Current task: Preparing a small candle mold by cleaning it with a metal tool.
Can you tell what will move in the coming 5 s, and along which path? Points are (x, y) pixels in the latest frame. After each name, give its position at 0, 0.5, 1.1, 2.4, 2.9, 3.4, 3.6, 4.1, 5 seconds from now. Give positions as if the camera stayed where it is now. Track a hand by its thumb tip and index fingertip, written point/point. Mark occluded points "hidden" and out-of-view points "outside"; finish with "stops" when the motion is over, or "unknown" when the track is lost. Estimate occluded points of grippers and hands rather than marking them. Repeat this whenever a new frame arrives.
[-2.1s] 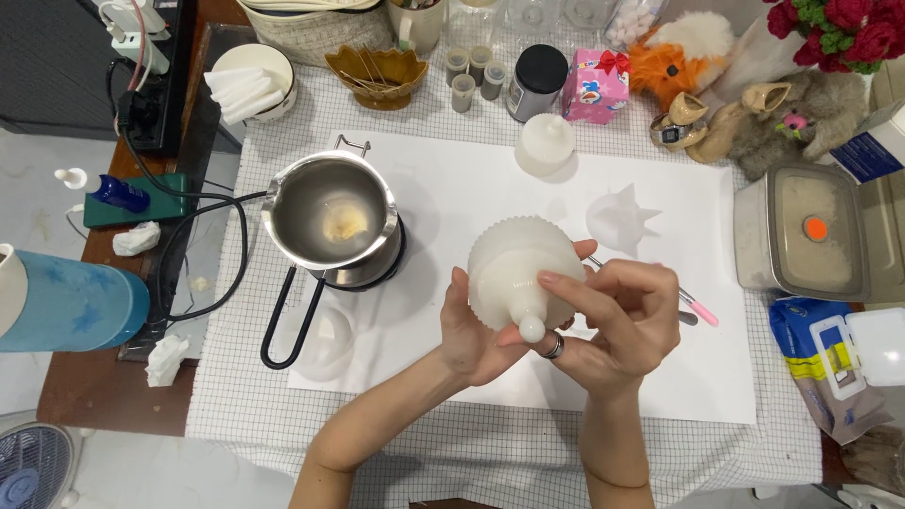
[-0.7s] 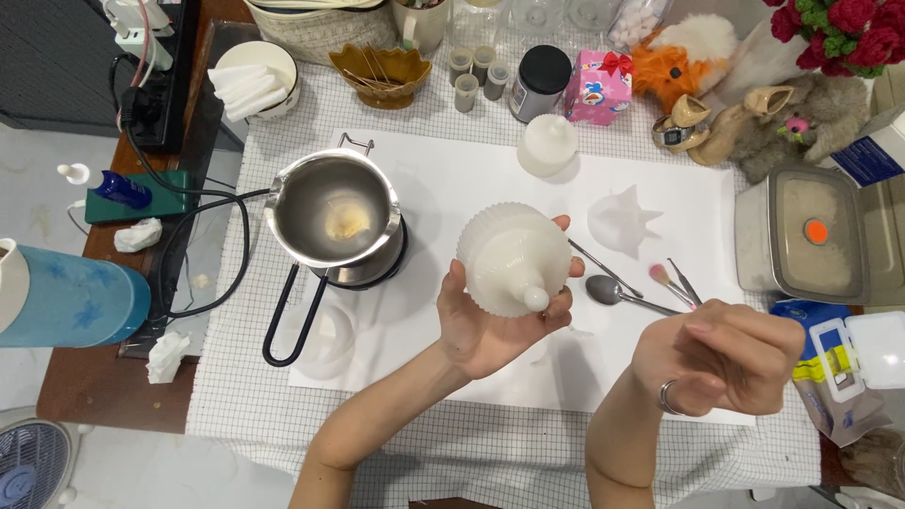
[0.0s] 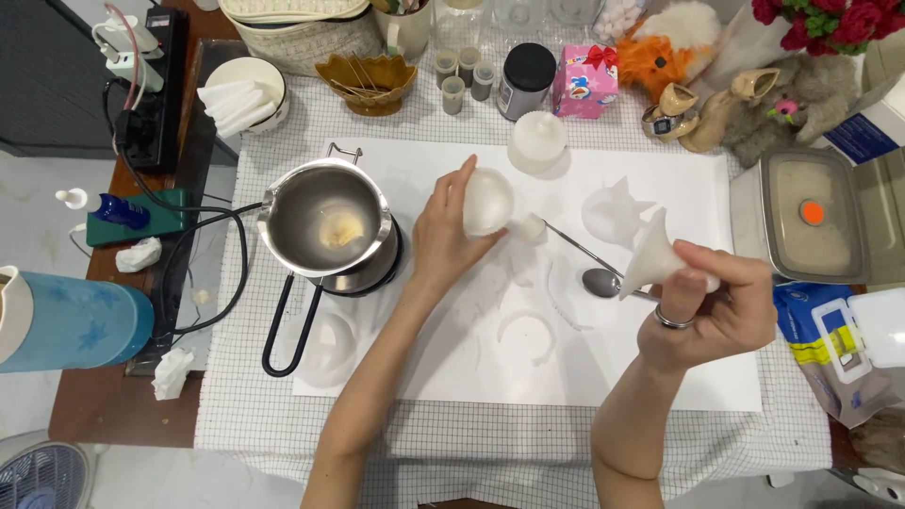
white conical lid with knob: (653, 257) (617, 263) (493, 255) (478, 268) (469, 257) (472, 290) (484, 305) (489, 324) (488, 332)
small round white jar: (484, 202) (463, 214) stops
thin metal scraping tool with blade tip: hidden hidden hidden hidden (591, 281) (538, 294) (536, 311) (546, 327) (543, 347)
left hand: (502, 233)/(471, 158) (511, 246)/(477, 172) (480, 240)/(486, 232) (468, 264)/(498, 235) (499, 275)/(480, 220) (487, 276)/(512, 272) (502, 293)/(524, 296) (511, 312)/(528, 324) (518, 325)/(525, 340)
right hand: (698, 274)/(687, 253) (667, 250)/(648, 242) (585, 252)/(574, 214) (578, 261)/(563, 246) (570, 267)/(551, 251) (548, 293)/(542, 289) (545, 307)/(540, 309) (553, 325)/(547, 323) (552, 344)/(545, 331)

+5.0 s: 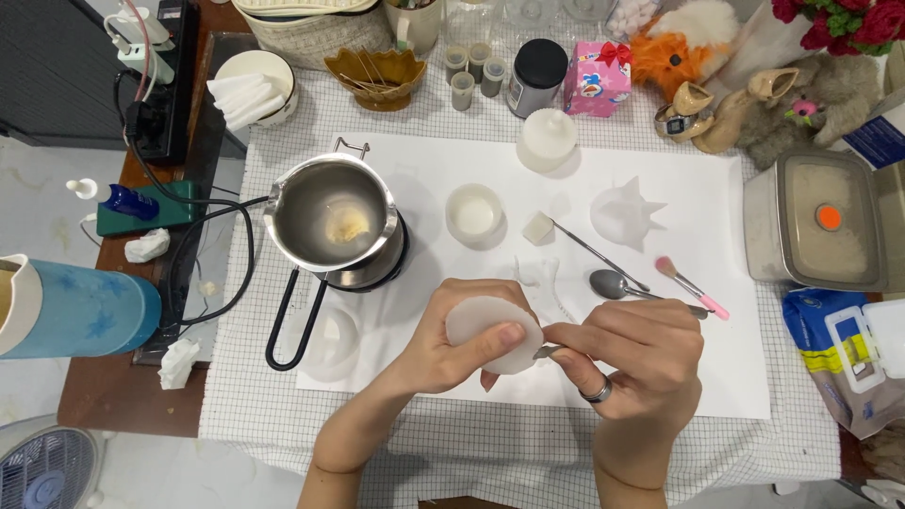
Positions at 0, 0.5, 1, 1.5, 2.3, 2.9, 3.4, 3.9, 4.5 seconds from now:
white conical lid with knob: (493, 334) (494, 338) (508, 354) (494, 348) (493, 350) (494, 351) (501, 355) (501, 362) (510, 347)
thin metal scraping tool with blade tip: (549, 351) (549, 354) (563, 359) (554, 362) (551, 359) (554, 357) (571, 372) (562, 374) (604, 363)
left hand: (524, 328)/(530, 343) (524, 335)/(529, 349) (540, 353)/(545, 366) (526, 349)/(528, 362) (527, 351)/(526, 361) (528, 349)/(527, 363) (535, 354)/(528, 371) (535, 365)/(527, 381) (545, 344)/(554, 331)
right hand: (558, 347)/(551, 334) (560, 355)/(551, 334) (575, 360)/(558, 340) (566, 367)/(550, 340) (567, 361)/(549, 335) (568, 359)/(552, 333) (585, 378)/(568, 352) (575, 376)/(559, 350) (612, 375)/(589, 338)

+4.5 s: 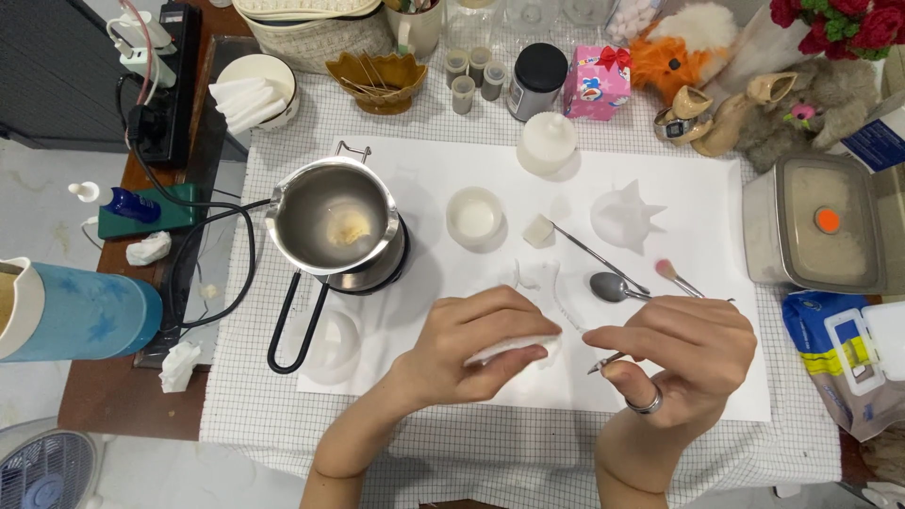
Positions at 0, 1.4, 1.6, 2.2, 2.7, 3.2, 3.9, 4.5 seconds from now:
white conical lid with knob: (512, 348) (494, 282) (516, 273) (513, 289) (510, 309) (512, 312) (509, 316) (509, 320)
thin metal scraping tool with blade tip: (605, 363) hidden hidden hidden (556, 309) (551, 312) (548, 319) (553, 321)
left hand: (547, 345)/(555, 332) (488, 268)/(500, 294) (520, 309)/(459, 268) (509, 278)/(553, 251) (509, 301)/(535, 286) (528, 317)/(547, 299) (528, 322)/(540, 305) (532, 323)/(537, 306)
right hand: (614, 376)/(590, 339) (518, 312)/(526, 299) (548, 276)/(549, 292) (647, 276)/(610, 267) (565, 306)/(547, 283) (558, 310)/(549, 298) (552, 316)/(548, 313) (556, 319)/(550, 313)

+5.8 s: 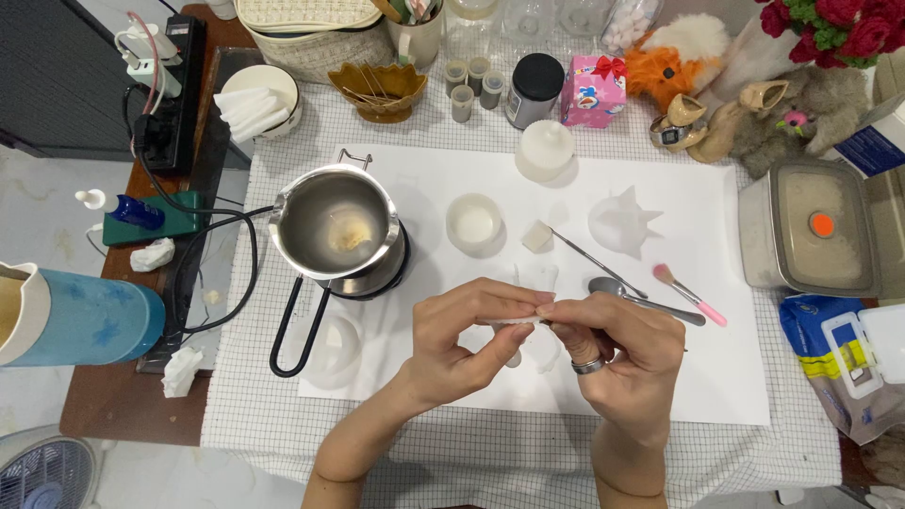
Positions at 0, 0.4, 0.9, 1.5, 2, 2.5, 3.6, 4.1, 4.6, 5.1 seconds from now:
thin metal scraping tool with blade tip: (547, 322) (549, 321) (550, 328) (545, 335) (543, 331) (547, 337) (554, 332) (548, 339) (561, 336) (574, 334)
left hand: (527, 324)/(533, 317) (527, 324)/(533, 314) (529, 327)/(530, 314) (531, 331)/(526, 328) (525, 327)/(526, 324) (526, 333)/(529, 330) (525, 323)/(523, 322) (530, 336)/(525, 337) (531, 339)/(520, 340) (502, 303)/(504, 296)
right hand: (555, 314)/(547, 317) (556, 311)/(548, 317) (557, 321)/(542, 313) (551, 326)/(541, 326) (552, 321)/(541, 325) (557, 330)/(544, 325) (557, 329)/(541, 317) (554, 333)/(539, 328) (567, 337)/(537, 333) (580, 323)/(587, 341)

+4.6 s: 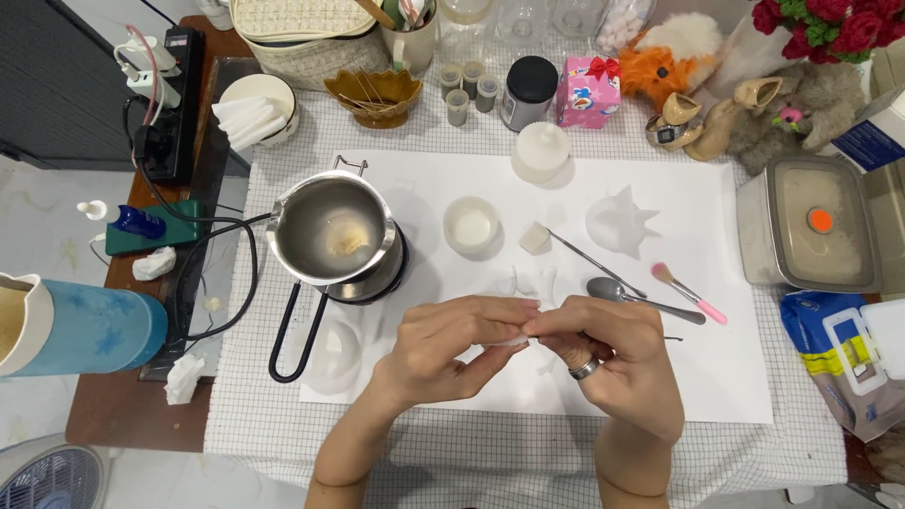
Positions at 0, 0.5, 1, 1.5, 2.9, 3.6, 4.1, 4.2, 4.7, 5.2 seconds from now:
white conical lid with knob: (508, 341) (499, 315) (496, 296) (493, 298) (484, 286) (450, 299) (436, 314) (435, 314) (436, 317) (440, 323)
thin metal scraping tool with blade tip: (555, 336) (568, 333) (557, 311) (549, 309) (510, 325) (503, 328) (492, 337) (492, 336) (494, 335) (496, 345)
left hand: (525, 340)/(513, 340) (495, 304)/(498, 297) (489, 279)/(511, 276) (509, 299)/(506, 293) (517, 309)/(454, 224) (473, 306)/(482, 267) (449, 305)/(456, 291) (446, 305)/(459, 290) (450, 306)/(465, 306) (453, 313)/(469, 313)
right hand: (562, 337)/(531, 333) (574, 322)/(581, 340) (567, 313)/(566, 297) (559, 314)/(561, 297) (524, 325)/(524, 330) (520, 327)/(515, 325) (513, 320)/(503, 331) (518, 317)/(502, 328) (522, 315)/(503, 323) (513, 332)/(503, 333)

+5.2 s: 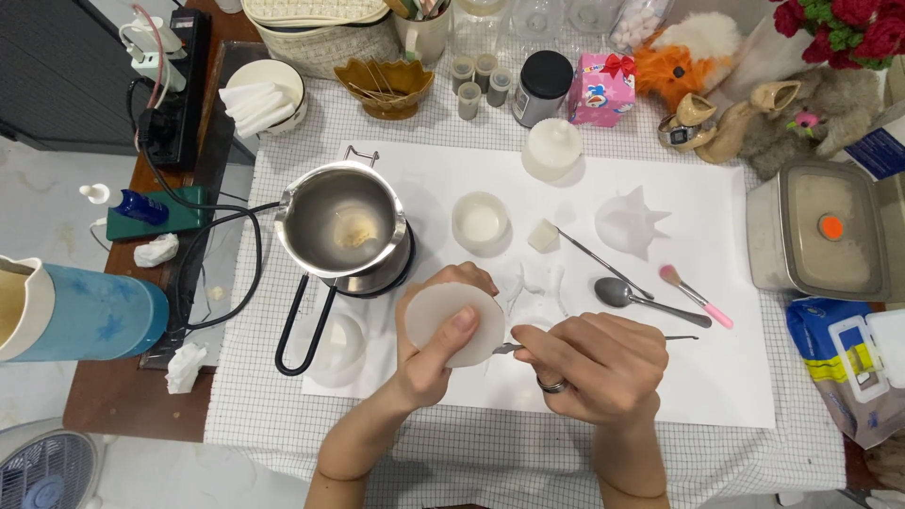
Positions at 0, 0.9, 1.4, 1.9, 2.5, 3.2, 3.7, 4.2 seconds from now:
white conical lid with knob: (454, 324) (473, 336) (466, 334) (470, 338) (471, 341) (476, 345) stops
thin metal scraping tool with blade tip: (511, 348) (533, 340) (521, 353) (525, 356) (526, 363) stops
left hand: (469, 315)/(483, 314) (496, 327)/(506, 333) (486, 326)/(500, 332) (492, 332)/(505, 338) (492, 336)/(505, 341) (497, 343)/(503, 354) (500, 342)/(500, 357) (502, 346)/(483, 361)
right hand: (530, 336)/(518, 336) (577, 318)/(540, 326) (543, 333)/(532, 340) (551, 331)/(533, 338) (540, 348)/(535, 348) (550, 341)/(536, 344) (548, 341)/(539, 344) (546, 350)/(537, 346)

